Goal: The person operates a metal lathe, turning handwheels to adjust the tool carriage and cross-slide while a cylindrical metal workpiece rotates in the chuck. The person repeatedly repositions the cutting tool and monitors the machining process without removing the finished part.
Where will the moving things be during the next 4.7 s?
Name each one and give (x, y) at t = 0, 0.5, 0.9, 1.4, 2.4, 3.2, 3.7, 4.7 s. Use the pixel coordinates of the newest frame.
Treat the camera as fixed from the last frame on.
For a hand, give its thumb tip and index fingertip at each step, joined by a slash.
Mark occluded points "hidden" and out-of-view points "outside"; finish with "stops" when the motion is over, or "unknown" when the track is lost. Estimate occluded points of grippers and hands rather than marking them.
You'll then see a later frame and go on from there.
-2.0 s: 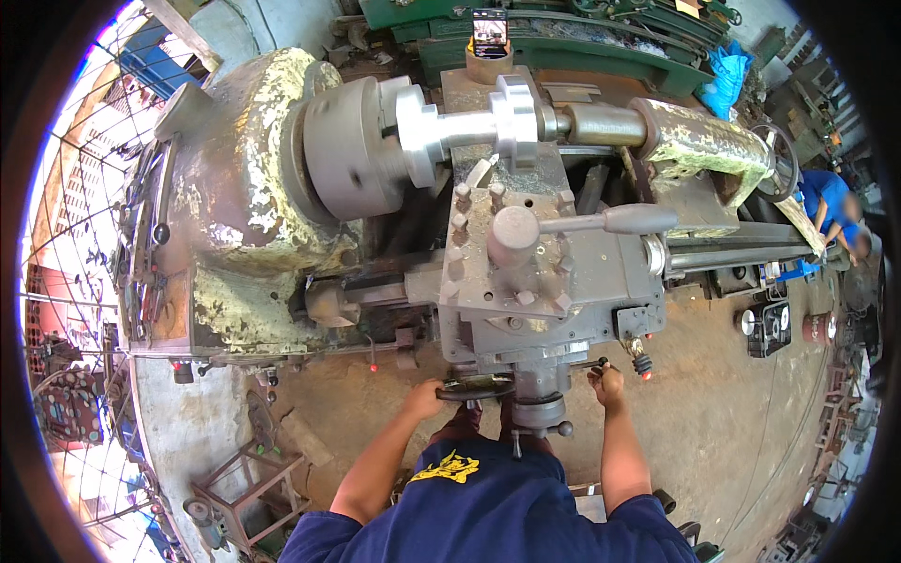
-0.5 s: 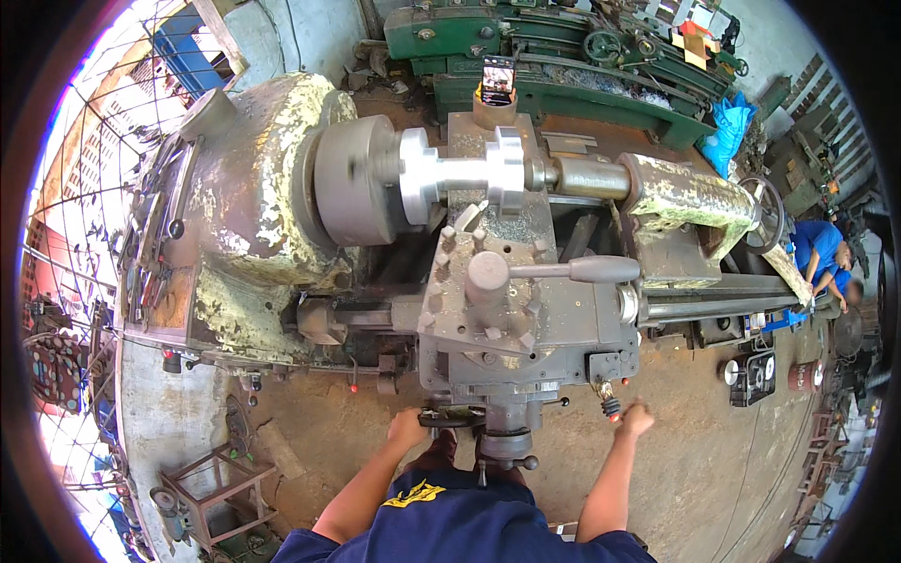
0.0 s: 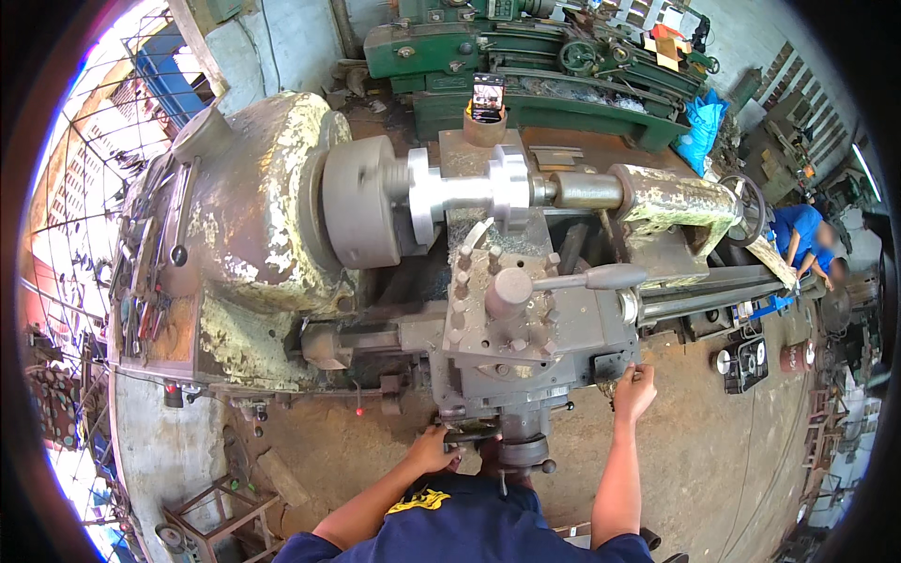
left hand: (460, 448)/(446, 429) (460, 450)/(450, 441) (462, 451)/(451, 440) (468, 445)/(455, 431) (463, 445)/(450, 425) (431, 431)/(426, 422) (195, 288)/(176, 273) (172, 304)/(161, 294)
right hand: (630, 366)/(634, 369) (624, 371)/(627, 370) (627, 372)/(630, 370) (630, 369)/(633, 367) (628, 364)/(634, 359) (605, 360)/(615, 357) (607, 363)/(617, 360) (621, 365)/(631, 358)

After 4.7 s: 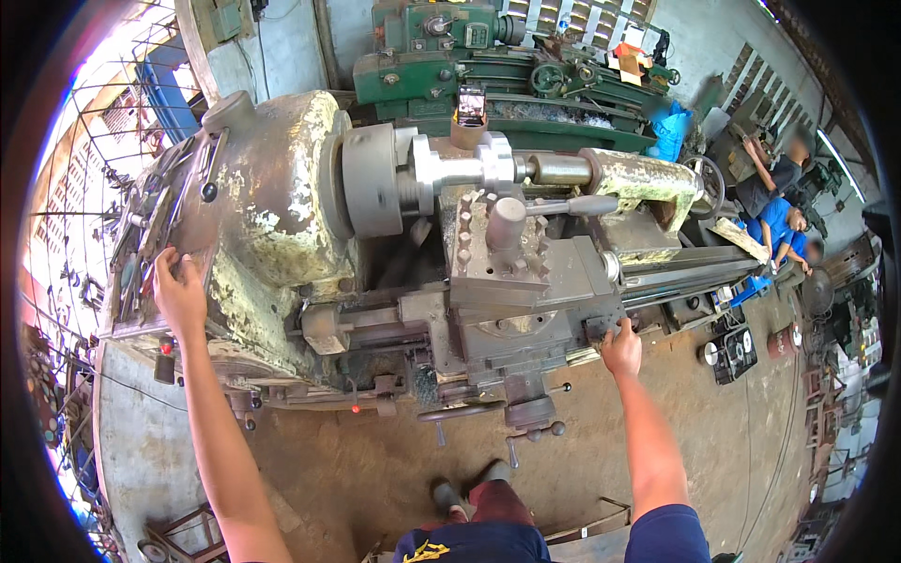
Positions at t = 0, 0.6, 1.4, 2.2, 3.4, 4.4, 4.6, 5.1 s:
left hand: (182, 259)/(172, 250) (196, 265)/(185, 254) (187, 254)/(184, 247) (181, 255)/(175, 249) (187, 251)/(181, 246) (192, 258)/(191, 258) stops

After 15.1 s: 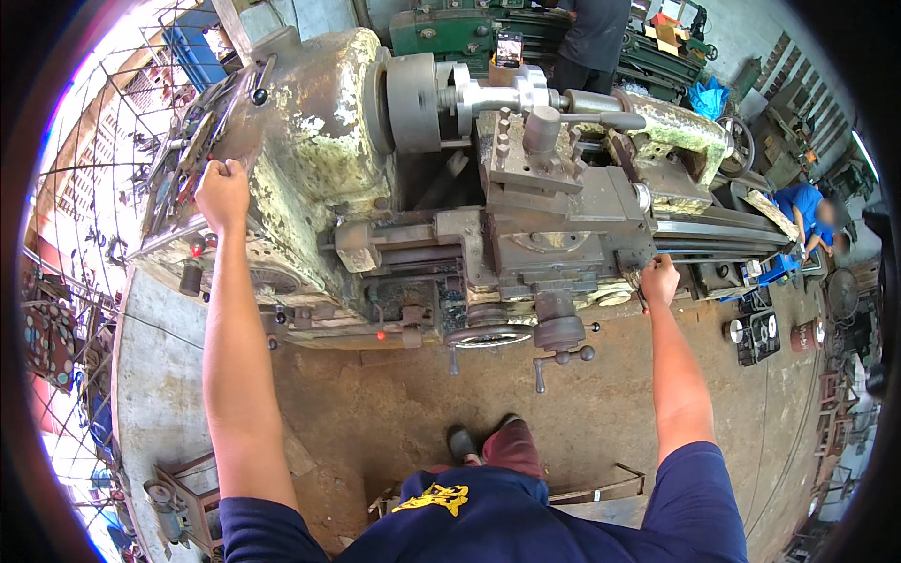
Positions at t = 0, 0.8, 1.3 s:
right hand: (654, 263)/(655, 261) (627, 362)/(640, 346) (615, 479)/(613, 482)

